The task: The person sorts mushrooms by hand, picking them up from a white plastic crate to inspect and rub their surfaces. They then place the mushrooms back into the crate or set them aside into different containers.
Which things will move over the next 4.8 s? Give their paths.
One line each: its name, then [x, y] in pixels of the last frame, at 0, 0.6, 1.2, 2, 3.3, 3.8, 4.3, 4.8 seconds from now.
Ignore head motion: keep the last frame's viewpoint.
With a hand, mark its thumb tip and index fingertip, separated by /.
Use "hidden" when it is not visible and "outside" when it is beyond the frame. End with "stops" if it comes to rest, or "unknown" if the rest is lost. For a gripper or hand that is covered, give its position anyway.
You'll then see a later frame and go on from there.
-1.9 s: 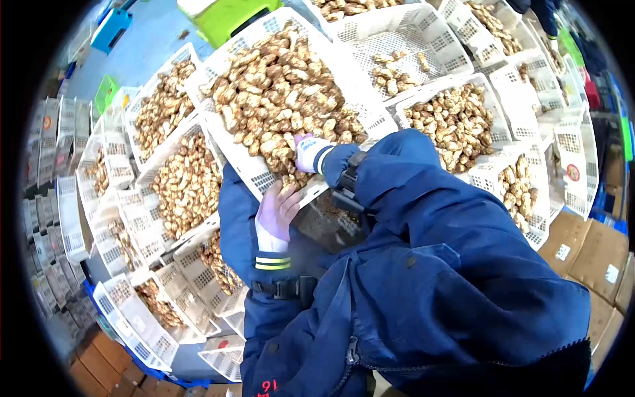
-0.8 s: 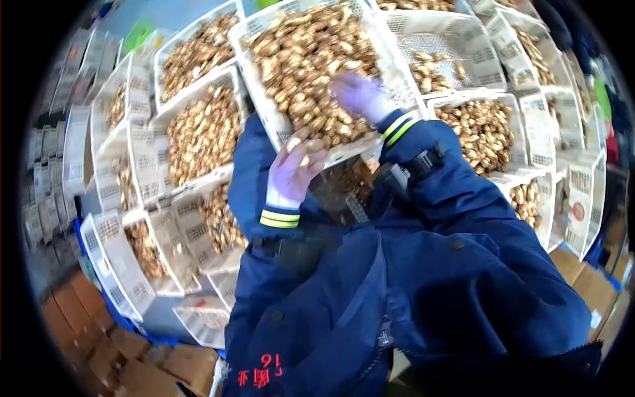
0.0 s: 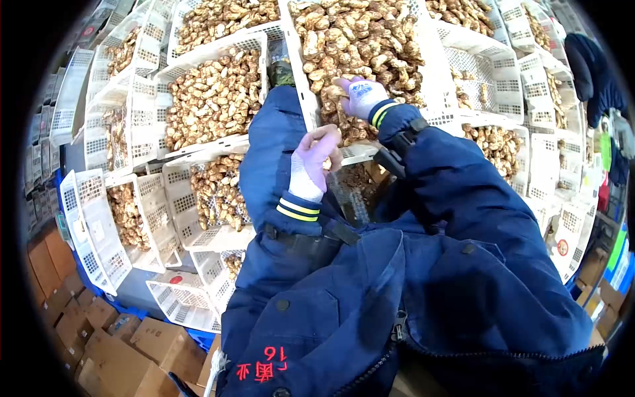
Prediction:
small pale mushroom: [326, 162] [322, 154] [325, 151] [329, 153] [311, 199] hidden hidden hidden
long white-stemmed mushroom: hidden hidden hidden hidden [300, 167] [298, 176] [296, 186] [377, 146]
left hand: [334, 145]/[333, 131] [326, 137]/[323, 118] [318, 131]/[324, 116] [322, 128]/[332, 124] [304, 182]/[310, 136] [168, 228]/[169, 210] [257, 176]/[283, 149] [350, 163]/[340, 136]
right hand: [346, 97]/[343, 84] [340, 107]/[347, 96] [351, 69]/[355, 52] [313, 58]/[301, 42] [387, 156]/[372, 130] [341, 171]/[322, 153] [320, 204]/[292, 175] [412, 158]/[381, 134]

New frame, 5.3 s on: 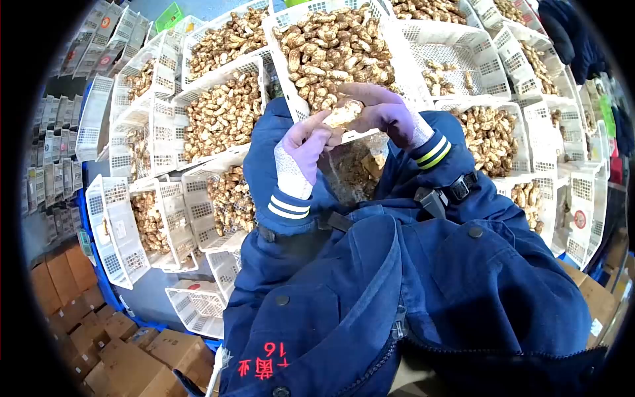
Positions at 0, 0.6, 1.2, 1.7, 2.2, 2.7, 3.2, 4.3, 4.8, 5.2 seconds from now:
long white-stemmed mushroom: [342, 115] [355, 141] [231, 171] hidden hidden hidden hidden hidden hidden hidden
thick cream and brown mushroom: hidden hidden hidden hidden [328, 111] [346, 109] [352, 113] hidden hidden hidden
left hand: [325, 130]/[329, 115] [323, 117]/[354, 113] [215, 151]/[229, 152] [320, 121]/[329, 115] [306, 119]/[321, 114] [295, 118]/[321, 123] [359, 141]/[362, 158] [345, 134]/[355, 144] [318, 113]/[331, 115] [316, 104]/[320, 101]
right hand: [367, 114]/[344, 98] [371, 131]/[331, 103] [387, 92]/[382, 87] [355, 97]/[366, 92] [343, 114]/[327, 91] [357, 122]/[342, 111] [368, 98]/[340, 93] [435, 57]/[426, 57] [339, 81]/[343, 74] [329, 71]/[329, 69]

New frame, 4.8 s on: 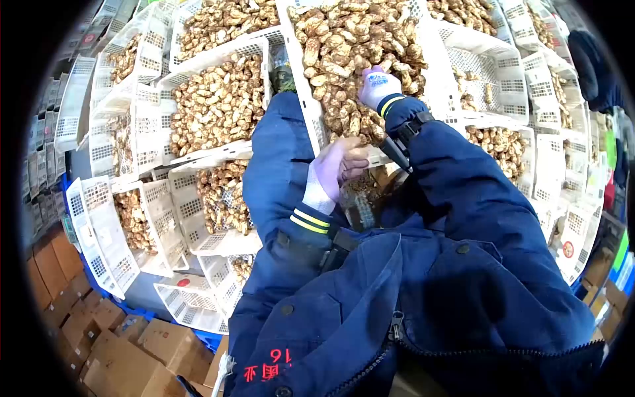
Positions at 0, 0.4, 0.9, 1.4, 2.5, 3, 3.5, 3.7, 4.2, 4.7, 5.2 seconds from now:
stubby pale mushroom: hidden hidden hidden hidden [383, 191] [335, 204] [338, 204] [339, 209] [352, 196] hidden hidden
brown-capped mushroom: hidden hidden hidden hidden [419, 158] [395, 163] [398, 169] [400, 168] [411, 154] [413, 176] [396, 209]
left hand: [346, 138]/[359, 139] [344, 125]/[346, 117] [372, 125]/[372, 105] [364, 131]/[361, 114] [402, 190]/[391, 165] [297, 199]/[332, 164] [326, 211]/[327, 167] [320, 213]/[333, 169] [345, 178]/[355, 147] [401, 195]/[402, 169] [374, 210]/[405, 189]
right hand: [365, 87]/[369, 78] [366, 84]/[362, 78] [383, 70]/[389, 60] [426, 99]/[423, 84] [407, 194]/[399, 183] [396, 189]/[396, 179] [402, 189]/[394, 182] [404, 191]/[394, 180] [403, 184]/[402, 169] [418, 204]/[427, 172] [432, 206]/[412, 157]

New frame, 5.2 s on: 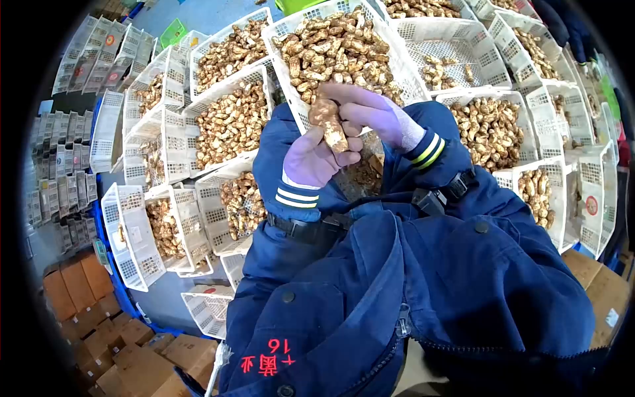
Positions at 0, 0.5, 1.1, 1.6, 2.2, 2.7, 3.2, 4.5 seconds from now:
brown-capped mushroom: [329, 124] [344, 124] [342, 125] [345, 129] [347, 118] [343, 132] [359, 125] hidden
left hand: [312, 127]/[341, 116] [348, 135]/[346, 126] [349, 135]/[335, 117] [304, 127]/[323, 128] [348, 135]/[334, 118] [325, 127]/[327, 120] [346, 127]/[348, 129] [337, 99]/[337, 97]
right hand: [348, 108]/[328, 85] [353, 125]/[333, 95] [355, 131]/[335, 98] [368, 127]/[339, 101] [367, 123]/[345, 93] [362, 139]/[337, 105] [383, 129]/[347, 105] [365, 65]/[365, 60]

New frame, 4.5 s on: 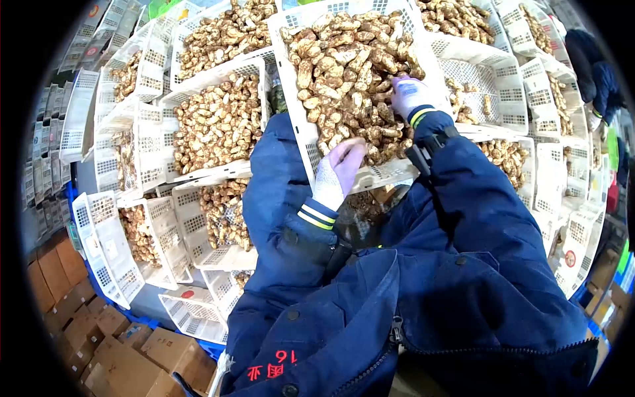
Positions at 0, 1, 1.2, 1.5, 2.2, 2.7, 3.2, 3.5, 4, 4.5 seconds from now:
slender pale mushroom: hidden [340, 176] [344, 190] [352, 238] [355, 239] [373, 240] hidden hidden hidden hidden
dark-capped mushroom: hidden [410, 107] [423, 149] [419, 175] [509, 177] hidden hidden hidden hidden hidden
round-headed mushroom: hidden hidden hidden hidden hidden hidden hidden hidden [342, 180] [305, 179]
left hand: [363, 150]/[360, 141] [345, 150]/[354, 136] [325, 168]/[351, 158] [340, 216]/[363, 188] [331, 235]/[344, 195] [353, 252]/[355, 219] [209, 228]/[191, 213] [314, 187]/[317, 173] [348, 185]/[350, 167] [321, 174]/[323, 159]
right hand: [395, 94]/[394, 84] [423, 114]/[405, 107] [439, 147]/[421, 133] [440, 180]/[421, 167] [515, 183]/[498, 166] [380, 250]/[373, 221] [405, 142]/[397, 128] [388, 135]/[388, 125] [368, 184]/[355, 175] [389, 115]/[386, 97]

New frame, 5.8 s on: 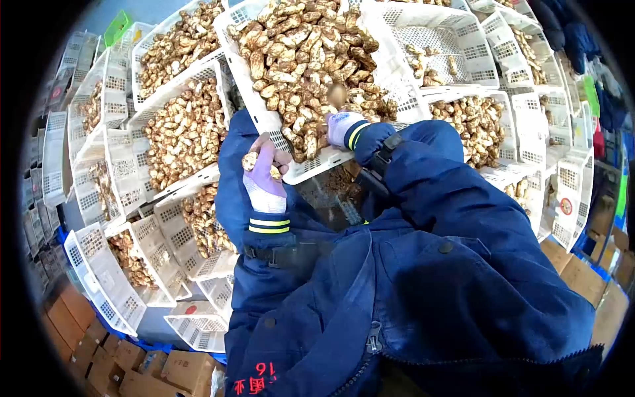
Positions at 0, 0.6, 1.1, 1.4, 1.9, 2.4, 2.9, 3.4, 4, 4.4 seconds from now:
round-headed mushroom: [259, 165] [270, 162] [313, 175] [349, 231] [360, 180] [303, 170] [225, 113] [266, 122] stops
large open-capped mushroom: hidden hidden [334, 145] [372, 188] [386, 152] [330, 149] [264, 106] hidden hidden hidden
left hand: [268, 145]/[270, 136] [288, 149]/[292, 142] [346, 171]/[341, 144] [380, 209]/[365, 189] [399, 175]/[390, 157] [321, 161]/[328, 151] [254, 95]/[262, 87] [287, 107]/[296, 103] [280, 108]/[288, 101] [283, 108]/[288, 102]
right hand: [330, 134]/[330, 123] [366, 106]/[369, 102] [366, 178]/[359, 146] [380, 211]/[383, 174] [394, 192]/[388, 166] [362, 180]/[355, 160] [369, 114]/[363, 102] [306, 43]/[296, 23] [271, 58]/[265, 43] [317, 62]/[314, 50]

